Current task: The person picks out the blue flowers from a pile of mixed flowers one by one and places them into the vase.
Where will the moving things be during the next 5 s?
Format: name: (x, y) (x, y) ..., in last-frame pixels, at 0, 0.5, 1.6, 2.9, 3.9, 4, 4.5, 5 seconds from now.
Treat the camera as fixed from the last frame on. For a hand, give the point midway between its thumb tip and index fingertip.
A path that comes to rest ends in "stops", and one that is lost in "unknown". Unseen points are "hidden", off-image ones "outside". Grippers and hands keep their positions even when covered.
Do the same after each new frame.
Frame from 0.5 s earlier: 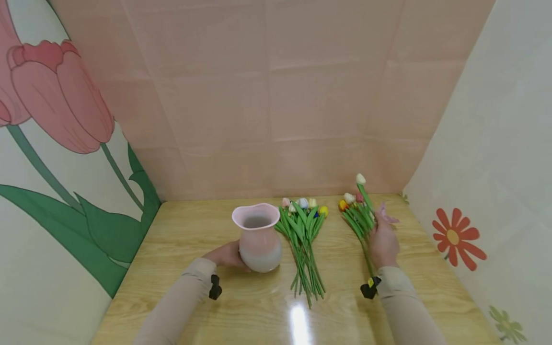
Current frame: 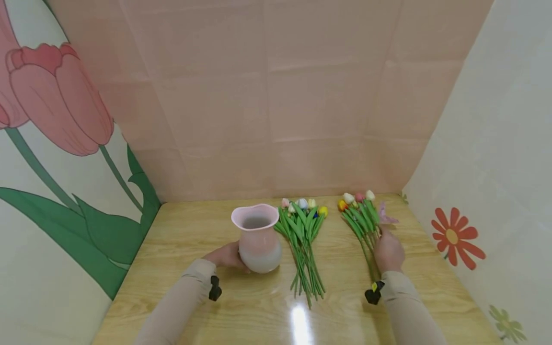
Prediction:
white tulip: (302, 240) (302, 240) (302, 240) (303, 238) (320, 212) (325, 210) (350, 215) (371, 226)
right hand: (394, 231) (394, 238) (358, 214) (319, 243) (333, 214) (338, 212) (360, 212) (379, 224)

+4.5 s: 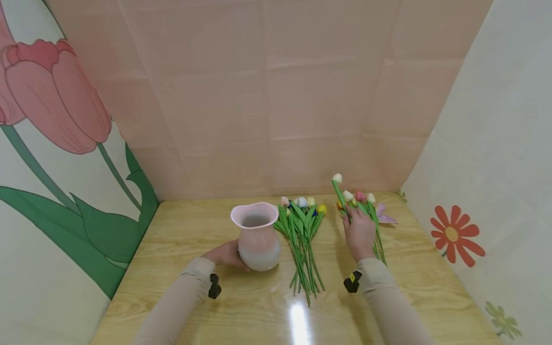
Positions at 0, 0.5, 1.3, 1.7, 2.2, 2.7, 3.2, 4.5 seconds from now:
white tulip: (349, 213) (371, 224) (372, 229) stops
pale pink tulip: (295, 232) (295, 232) (295, 232) (295, 232) (295, 232) (295, 232) (295, 234) (321, 203)
right hand: (360, 210) (378, 222) (381, 230) (372, 218) (342, 216) (309, 239) (307, 247) (340, 211)

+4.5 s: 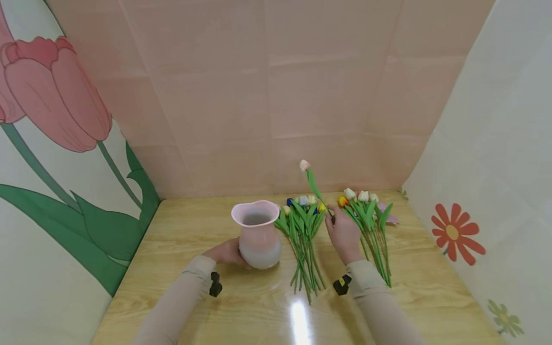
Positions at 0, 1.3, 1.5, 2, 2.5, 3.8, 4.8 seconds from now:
pale pink tulip: (322, 201) (375, 217) (374, 218) stops
right hand: (341, 210) (391, 223) (389, 227) (388, 230) (385, 222) (306, 244) (312, 227)

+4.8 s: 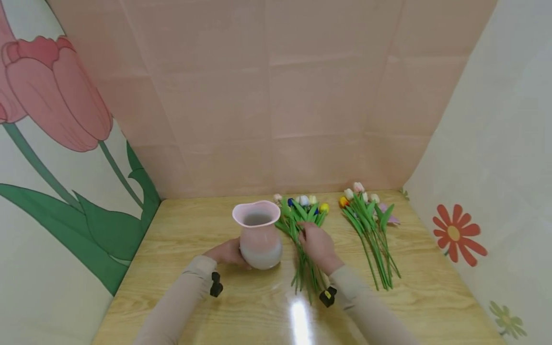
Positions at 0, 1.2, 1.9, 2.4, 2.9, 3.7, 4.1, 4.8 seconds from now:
pale pink tulip: (298, 226) (372, 199) (379, 223) stops
light blue tulip: (308, 219) (308, 219) (308, 219) (308, 219) (308, 219) (308, 219) (311, 232) (324, 216)
right hand: (313, 227) (389, 209) (393, 229) (394, 231) (377, 210) (328, 230) (326, 238) (340, 216)

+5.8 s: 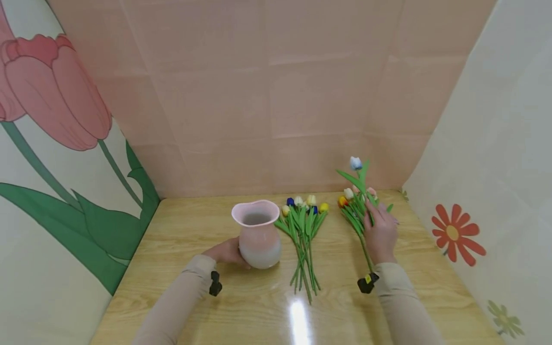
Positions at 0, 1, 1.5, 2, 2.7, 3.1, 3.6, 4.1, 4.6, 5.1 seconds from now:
light blue tulip: (367, 196) (375, 222) stops
yellow and white tulip: (298, 240) (298, 240) (298, 240) (298, 240) (298, 240) (298, 240) (298, 236) (295, 233) (300, 207) (337, 188)
right hand: (381, 206) (390, 229) (390, 223) (361, 213) (312, 236) (312, 247) (312, 244) (309, 241) (316, 216) (354, 199)

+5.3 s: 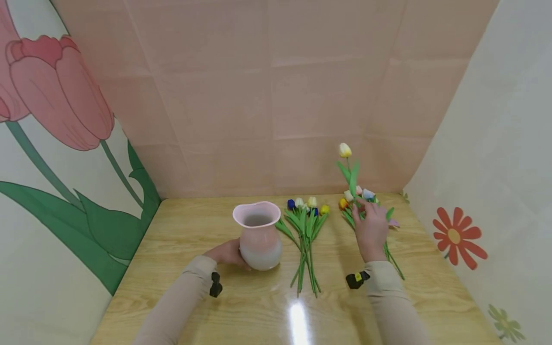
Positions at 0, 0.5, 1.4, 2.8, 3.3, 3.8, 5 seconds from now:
yellow and white tulip: (354, 194) (364, 216) (370, 225) stops
white tulip: (305, 234) (305, 234) (305, 234) (305, 234) (305, 234) (307, 234) (308, 207)
right hand: (370, 203) (380, 219) (385, 231) (375, 215) (333, 226) (320, 242) (325, 214)

